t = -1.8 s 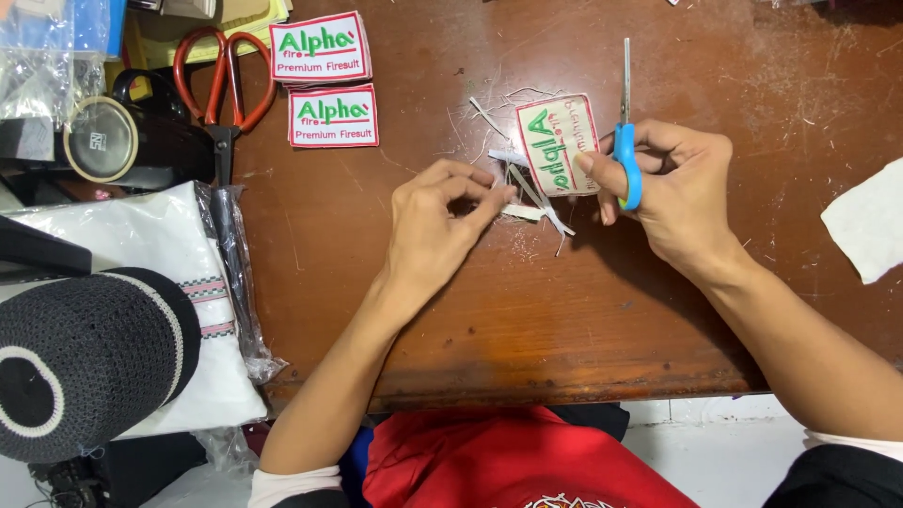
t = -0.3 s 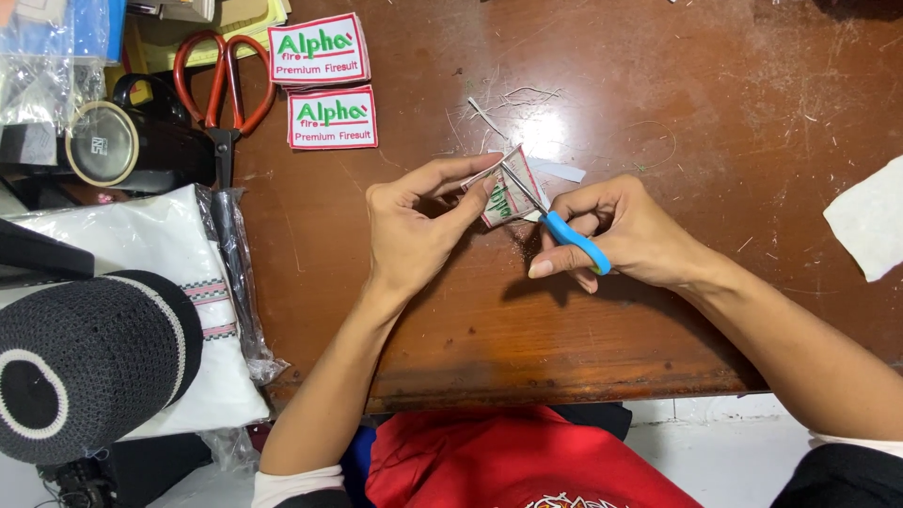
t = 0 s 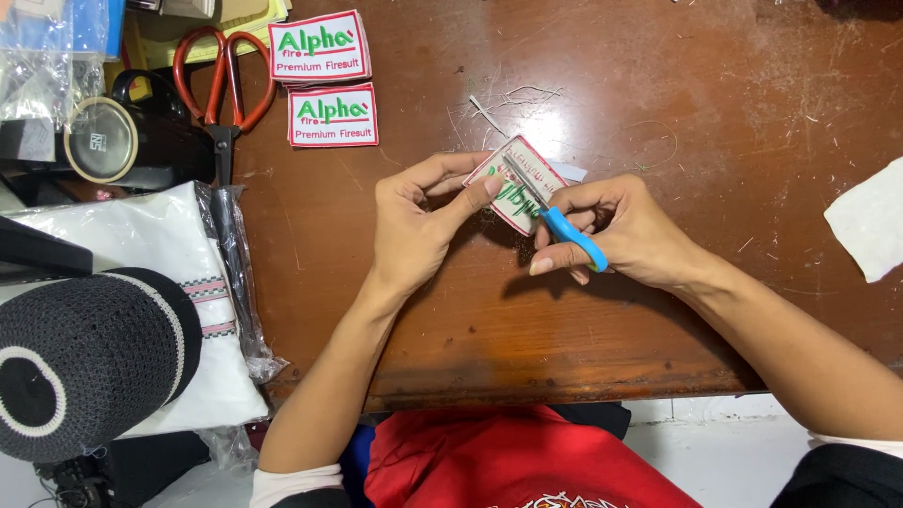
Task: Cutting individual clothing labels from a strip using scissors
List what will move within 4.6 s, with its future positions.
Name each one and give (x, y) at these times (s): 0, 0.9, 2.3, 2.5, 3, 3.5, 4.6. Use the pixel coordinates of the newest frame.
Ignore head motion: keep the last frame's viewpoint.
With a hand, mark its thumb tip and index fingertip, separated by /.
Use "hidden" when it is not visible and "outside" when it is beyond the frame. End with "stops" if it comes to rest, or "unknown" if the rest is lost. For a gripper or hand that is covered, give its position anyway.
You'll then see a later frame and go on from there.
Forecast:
small blue-handled scissors: (553, 219) (600, 174) (604, 195) (560, 249) (552, 227) (550, 226) (619, 147)
embroidered Alpha clothing label: (516, 185) (525, 200) (528, 193) (513, 184) (521, 182) (521, 183) (562, 162)
left hand: (501, 183)/(496, 150) (507, 183)/(492, 141) (505, 184)/(503, 172) (486, 171)/(483, 160) (495, 176)/(490, 165) (492, 176)/(490, 166) (490, 189)/(495, 189)
right hand: (530, 269)/(537, 248) (552, 199)/(562, 162) (546, 227)/(562, 213) (540, 305)/(553, 285) (530, 277)/(544, 266) (523, 272)/(543, 253) (578, 166)/(588, 162)

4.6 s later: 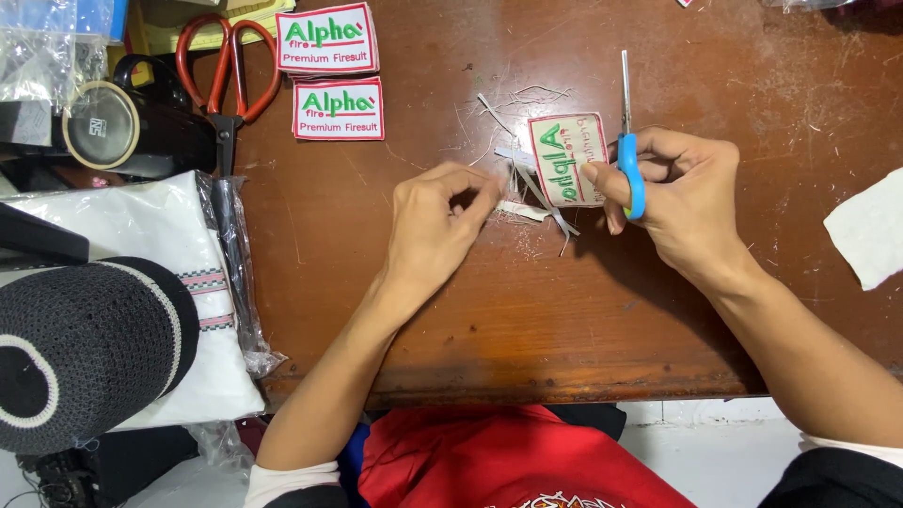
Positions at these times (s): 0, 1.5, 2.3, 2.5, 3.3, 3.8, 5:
small blue-handled scissors: (628, 148) (570, 222) (560, 211) (585, 201) (591, 54) (568, 97) (563, 161)
embroidered Alpha clothing label: (570, 161) (515, 189) (536, 182) (531, 164) (525, 122) (528, 134) (509, 116)
left hand: (498, 186)/(503, 186) (505, 170)/(509, 157) (503, 162)/(501, 142) (499, 143)/(497, 124) (522, 80)/(514, 53) (520, 105)/(526, 87) (472, 89)/(475, 86)
right hand: (586, 165)/(596, 162) (547, 272)/(558, 260) (530, 254)/(542, 242) (539, 237)/(561, 210) (538, 83)/(551, 77) (523, 122)/(536, 114) (527, 220)/(547, 192)

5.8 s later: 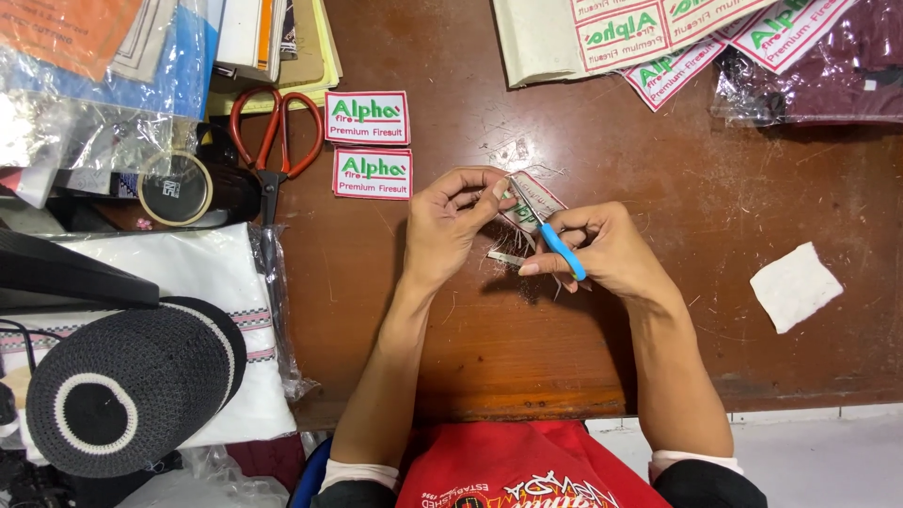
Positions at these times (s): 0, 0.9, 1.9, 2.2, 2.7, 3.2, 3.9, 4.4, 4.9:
small blue-handled scissors: (547, 233) (621, 181) (601, 211) (549, 234) (543, 236) (544, 233) (546, 219) (581, 186) (572, 203)
embroidered Alpha clothing label: (528, 202) (569, 178) (494, 175) (489, 188) (488, 194) (487, 191) (502, 185) (508, 190) (526, 203)
left hand: (506, 186)/(506, 181) (515, 207)/(515, 201) (507, 194)/(478, 139) (507, 205)/(501, 169) (497, 196)/(504, 178) (495, 195)/(503, 178) (506, 188)/(502, 170) (517, 198)/(505, 168) (535, 195)/(530, 172)
right hand: (526, 272)/(537, 258) (589, 195)/(598, 189) (559, 235)/(574, 218) (527, 280)/(542, 262) (525, 280)/(535, 267) (532, 272)/(535, 264) (525, 257)/(533, 249) (544, 201)/(558, 181) (534, 214)/(547, 207)

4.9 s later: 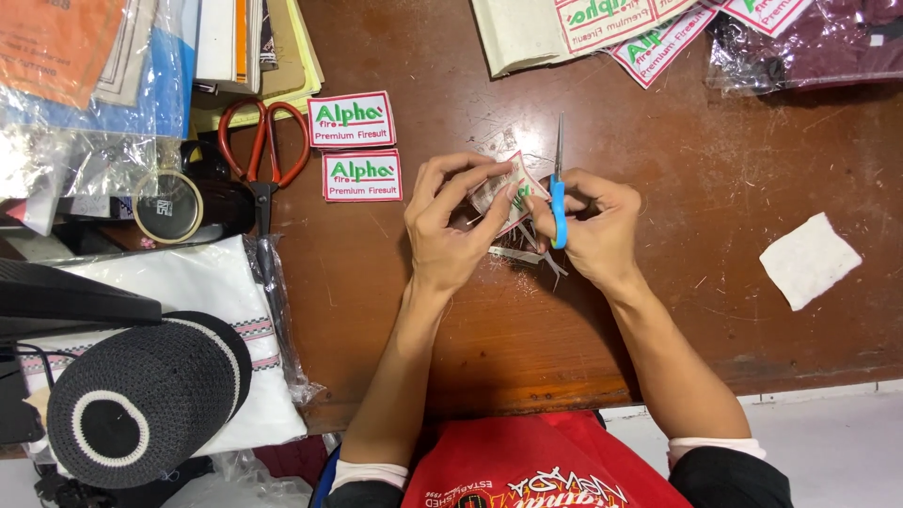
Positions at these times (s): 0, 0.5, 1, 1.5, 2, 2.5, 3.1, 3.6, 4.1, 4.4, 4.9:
small blue-handled scissors: (557, 190) (577, 176) (600, 162) (533, 223) (529, 218) (541, 214) (651, 136) (628, 148) (562, 191) (519, 223) (516, 209)
embroidered Alpha clothing label: (508, 195) (526, 183) (542, 178) (500, 146) (502, 149) (499, 145) (586, 131) (563, 151) (486, 186) (487, 181) (491, 180)
left hand: (514, 186)/(506, 164) (499, 183)/(499, 177) (506, 193)/(513, 191) (460, 171)/(474, 166) (461, 174)/(476, 165) (460, 171)/(474, 163) (513, 205)/(516, 201) (519, 212)/(496, 177) (484, 175)/(474, 158) (477, 177)/(469, 154) (477, 172)/(467, 149)
right hand: (519, 205)/(532, 197) (544, 189)/(553, 184) (559, 169)/(573, 172) (515, 262)/(528, 245) (509, 256)/(522, 243) (513, 243)/(527, 225) (603, 137)/(615, 141) (579, 156)/(592, 157) (519, 215)/(532, 206) (498, 265)/(509, 253) (507, 238)/(505, 240)

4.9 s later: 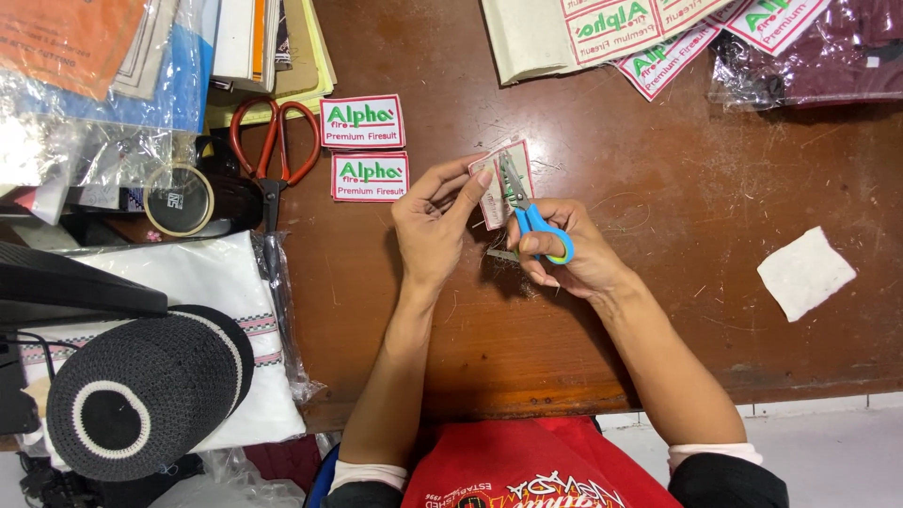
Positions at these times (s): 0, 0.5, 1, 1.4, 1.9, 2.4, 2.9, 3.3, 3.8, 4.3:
small blue-handled scissors: (525, 213) (511, 222) (508, 226) (516, 218) (510, 222) (512, 222) (513, 220) (506, 227) stops
embroidered Alpha clothing label: (501, 183) (506, 182) (498, 185) (497, 178) (515, 180) (511, 180) (513, 176) (518, 174) (521, 181) (521, 183)
left hand: (488, 175)/(479, 153) (484, 170)/(467, 147) (480, 170)/(476, 149) (483, 169)/(476, 152) (490, 176)/(488, 156) (481, 172)/(480, 162) (479, 171)/(477, 161) (468, 164)/(466, 155) (465, 166)/(475, 162) (455, 162)/(464, 159)
right hand: (515, 241)/(513, 243) (488, 246)/(493, 241) (481, 255)/(492, 248) (499, 244)/(504, 247) (479, 251)/(491, 241) (481, 253)/(492, 244) (488, 249)/(500, 247) (484, 262)/(497, 258) (490, 248)/(500, 258) (488, 255)/(498, 261)

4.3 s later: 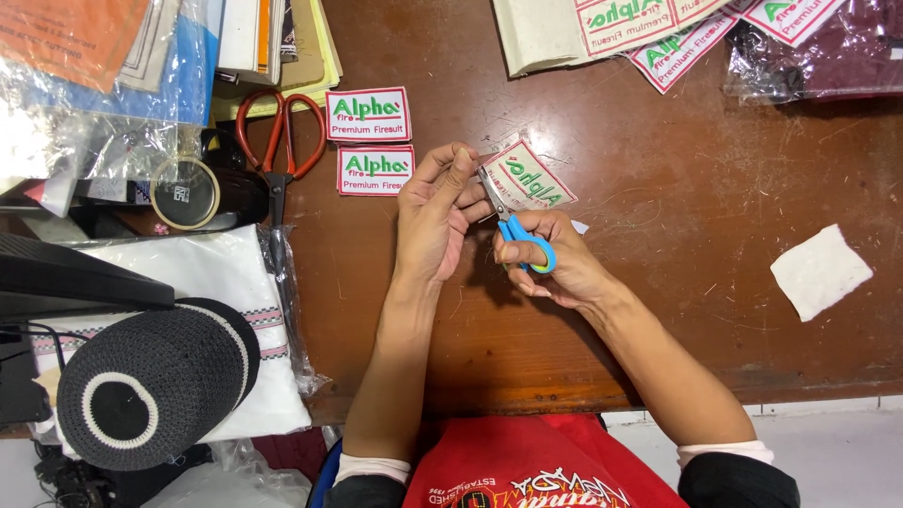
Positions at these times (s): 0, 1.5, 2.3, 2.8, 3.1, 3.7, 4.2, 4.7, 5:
small blue-handled scissors: (509, 223) (516, 219) (538, 238) (588, 195) (589, 191) (595, 205) (596, 211) (572, 195) (570, 195)
embroidered Alpha clothing label: (528, 178) (528, 175) (515, 183) (524, 195) (537, 195) (543, 195) (544, 203) (486, 213) (499, 222)
left hand: (461, 156)/(470, 153) (457, 154)/(467, 155) (436, 152)/(445, 148) (484, 165)/(491, 159) (489, 169)/(501, 164) (524, 196)/(523, 178) (526, 198)/(530, 188) (503, 183)/(501, 169) (522, 199)/(525, 176)
right hand: (494, 250)/(503, 257) (519, 235)/(503, 255) (531, 284)/(532, 273) (545, 215)/(562, 175) (548, 201)/(558, 189) (545, 204)/(559, 195) (546, 210)/(559, 200) (533, 218)/(546, 210) (532, 211)/(543, 208)

